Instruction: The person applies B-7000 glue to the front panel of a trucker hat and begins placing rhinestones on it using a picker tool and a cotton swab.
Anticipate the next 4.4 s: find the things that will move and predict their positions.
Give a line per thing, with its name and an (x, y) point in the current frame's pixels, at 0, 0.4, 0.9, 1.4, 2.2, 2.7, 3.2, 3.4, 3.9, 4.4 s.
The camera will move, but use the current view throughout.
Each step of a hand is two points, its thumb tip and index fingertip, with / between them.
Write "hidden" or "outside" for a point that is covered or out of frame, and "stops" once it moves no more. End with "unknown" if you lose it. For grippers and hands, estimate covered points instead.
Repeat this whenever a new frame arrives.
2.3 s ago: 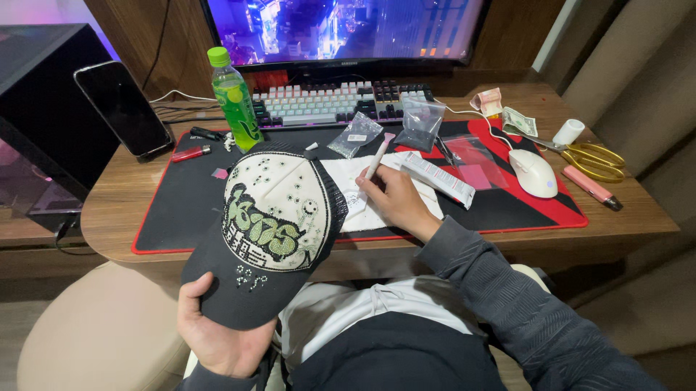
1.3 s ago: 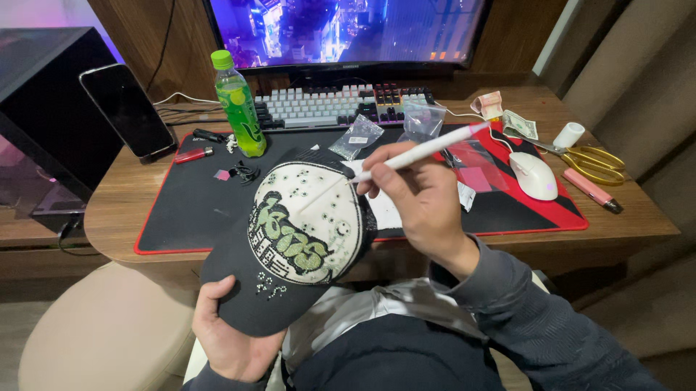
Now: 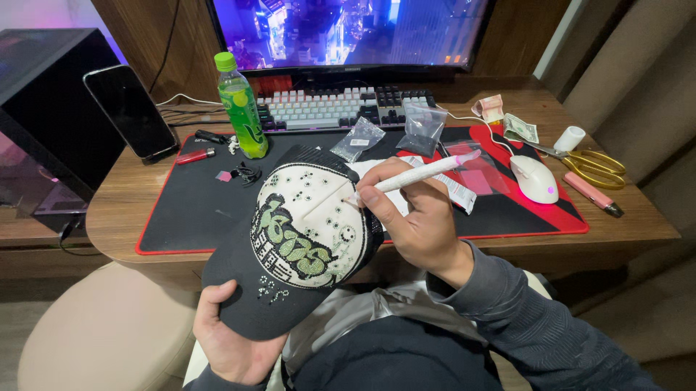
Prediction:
black and white trucker hat: (295, 241) (295, 241) (290, 241) (264, 235) (273, 236) (278, 239) (295, 244) stops
white picker pen with pink end: (413, 176) (413, 176) (443, 148) (384, 164) (376, 168) (404, 148) (420, 163) (416, 167) stops
left hand: (232, 282)/(254, 248) (232, 282)/(252, 246) (227, 280)/(245, 245) (213, 278)/(225, 240) (219, 276)/(231, 242) (223, 276)/(237, 240) (232, 284)/(248, 248) stops
right hand: (367, 189)/(363, 191) (366, 189)/(363, 192) (399, 156)/(390, 165) (366, 177)/(365, 182) (361, 186)/(362, 193) (380, 162)/(378, 162) (375, 180)/(370, 185) stops

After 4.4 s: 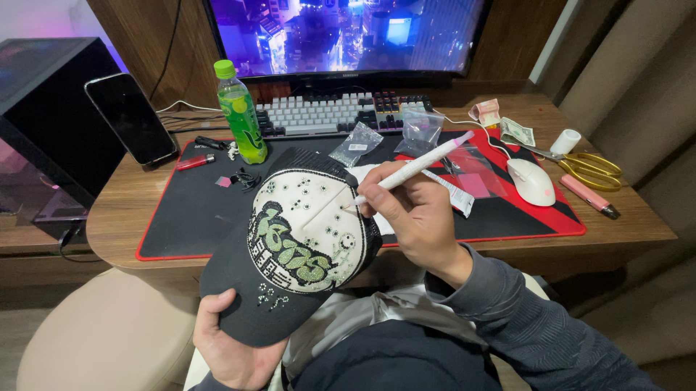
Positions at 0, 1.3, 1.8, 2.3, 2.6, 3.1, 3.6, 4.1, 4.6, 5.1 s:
black and white trucker hat: (294, 249) (259, 237) (262, 239) (263, 239) (271, 241) (297, 249) stops
white picker pen with pink end: (411, 169) (375, 170) (370, 174) (369, 175) (389, 157) (423, 163) (420, 168) (417, 171) (413, 173) (443, 138)
left hand: (230, 291)/(248, 252) (206, 281)/(217, 242) (210, 281)/(221, 243) (210, 280)/(222, 243) (218, 279)/(228, 244) (231, 288)/(247, 255) stops
right hand: (371, 188)/(365, 191) (357, 187)/(357, 191) (354, 194)/(354, 198) (354, 194)/(354, 198) (369, 170)/(367, 170) (380, 184)/(375, 190) (375, 194)/(374, 199) (372, 196)/(372, 200) (370, 198)/(370, 201) (408, 152)/(401, 160)

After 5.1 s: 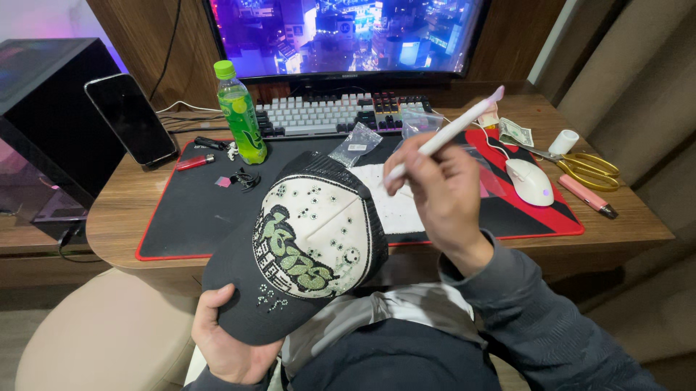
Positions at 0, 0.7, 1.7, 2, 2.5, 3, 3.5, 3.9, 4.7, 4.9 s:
black and white trucker hat: (298, 249) (256, 237) (263, 239) (270, 241) (292, 248) (292, 247) (291, 247) (292, 248) (258, 238) (259, 237)
white picker pen with pink end: (443, 138) (371, 165) (364, 173) (379, 160) (405, 163) (404, 168) (401, 169) (410, 161) (379, 163) (372, 166)
left hand: (230, 286)/(250, 255) (202, 282)/(211, 248) (210, 280)/(220, 246) (216, 279)/(224, 246) (230, 286)/(239, 256) (228, 289)/(240, 255) (227, 290)/(239, 257) (227, 288)/(240, 255) (198, 280)/(213, 248) (198, 280)/(215, 245)
right hand: (407, 151)/(401, 160) (355, 181)/(354, 185) (349, 192)/(349, 195) (360, 175)/(359, 175) (364, 183)/(359, 191) (362, 191)/(358, 195) (360, 193)/(357, 195) (370, 183)/(363, 190) (362, 173)/(361, 175) (355, 183)/(354, 187)

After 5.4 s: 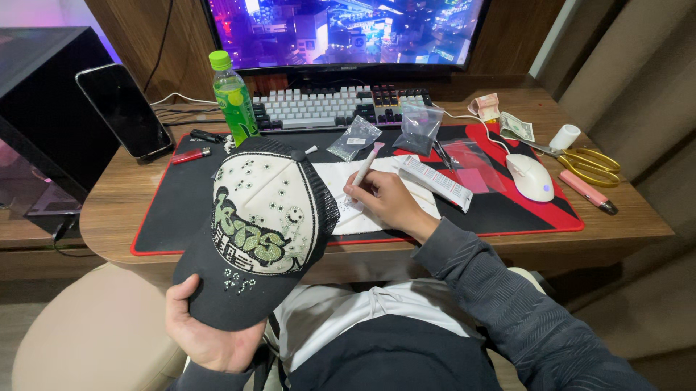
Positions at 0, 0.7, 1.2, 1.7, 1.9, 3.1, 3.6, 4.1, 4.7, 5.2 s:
black and white trucker hat: (256, 234) (267, 237) (282, 241) (283, 241) (282, 241) (285, 242) (253, 232) (259, 233) stops
white picker pen with pink end: (363, 171) (387, 146) (396, 169) (393, 173) (392, 173) (434, 125) (376, 160) (370, 165) stops
left hand: (195, 276)/(211, 240) (207, 274)/(221, 239) (219, 279)/(231, 247) (220, 279)/(233, 248) (221, 280)/(236, 246) (217, 283)/(235, 249) (194, 279)/(205, 243) (201, 278)/(213, 241) stops
right hand: (347, 189)/(347, 192) (362, 160)/(360, 162) (353, 186)/(349, 183) (348, 190)/(345, 186) (347, 189)/(344, 186) (400, 129)/(395, 135) (358, 174)/(357, 178) (354, 183)/(354, 187) stops

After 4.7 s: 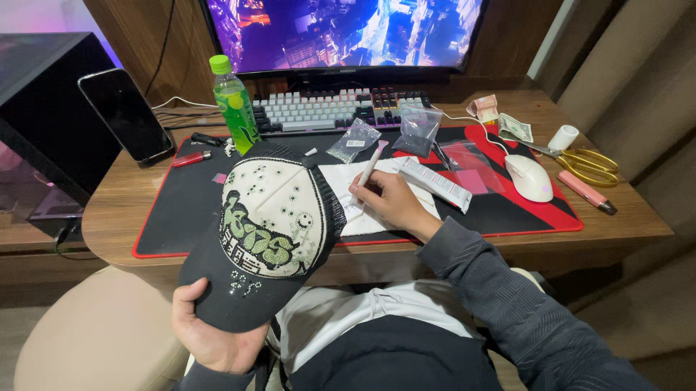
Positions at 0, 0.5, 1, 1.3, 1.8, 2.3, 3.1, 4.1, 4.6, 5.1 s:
black and white trucker hat: (264, 237) (264, 237) (265, 237) (266, 237) (275, 241) (284, 243) stops
white picker pen with pink end: (369, 168) (368, 167) (366, 170) (373, 164) (399, 143) (400, 171) (394, 175) (408, 172) (433, 183) (430, 126)
left hand: (205, 279)/(218, 242) (205, 280)/(217, 242) (206, 279)/(221, 242) (206, 279)/(222, 242) (216, 280)/(229, 245) (222, 282)/(232, 253) (221, 283)/(233, 252) (219, 284)/(231, 250) (218, 289)/(233, 254) (226, 288)/(241, 248)
right hand: (352, 189)/(352, 191) (353, 188)/(353, 190) (350, 191)/(351, 194) (355, 183)/(355, 185) (378, 154)/(369, 168) (357, 187)/(353, 189) (352, 192)/(349, 193) (364, 189)/(358, 189) (378, 202)/(374, 202) (397, 132)/(391, 137)

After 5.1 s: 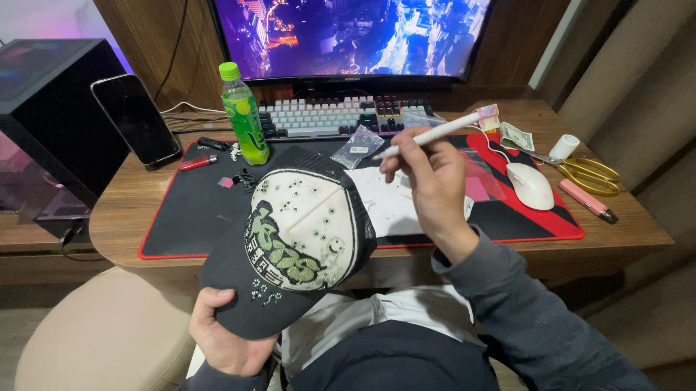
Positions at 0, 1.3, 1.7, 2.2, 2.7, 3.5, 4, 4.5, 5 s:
black and white trucker hat: (288, 245) (291, 244) (293, 245) (292, 247) (301, 250) stops
white picker pen with pink end: (433, 134) (379, 205) (379, 205) (379, 205) (379, 205) hidden hidden hidden hidden
B-7000 glue tube: (467, 205) (435, 176) (457, 114) (559, 81) (483, 149) (449, 171) (445, 171) stops
left hand: (230, 290)/(245, 250) (230, 283)/(244, 251) (231, 282)/(248, 254) (231, 280)/(252, 257) (238, 281)/(259, 260) (244, 284)/(263, 260) stops
right hand: (400, 139)/(394, 143) (417, 176)/(423, 143) (474, 117)/(463, 76) (543, 78)/(494, 72) (401, 193)/(396, 167) (373, 203)/(377, 198) (368, 201)/(376, 197) stops

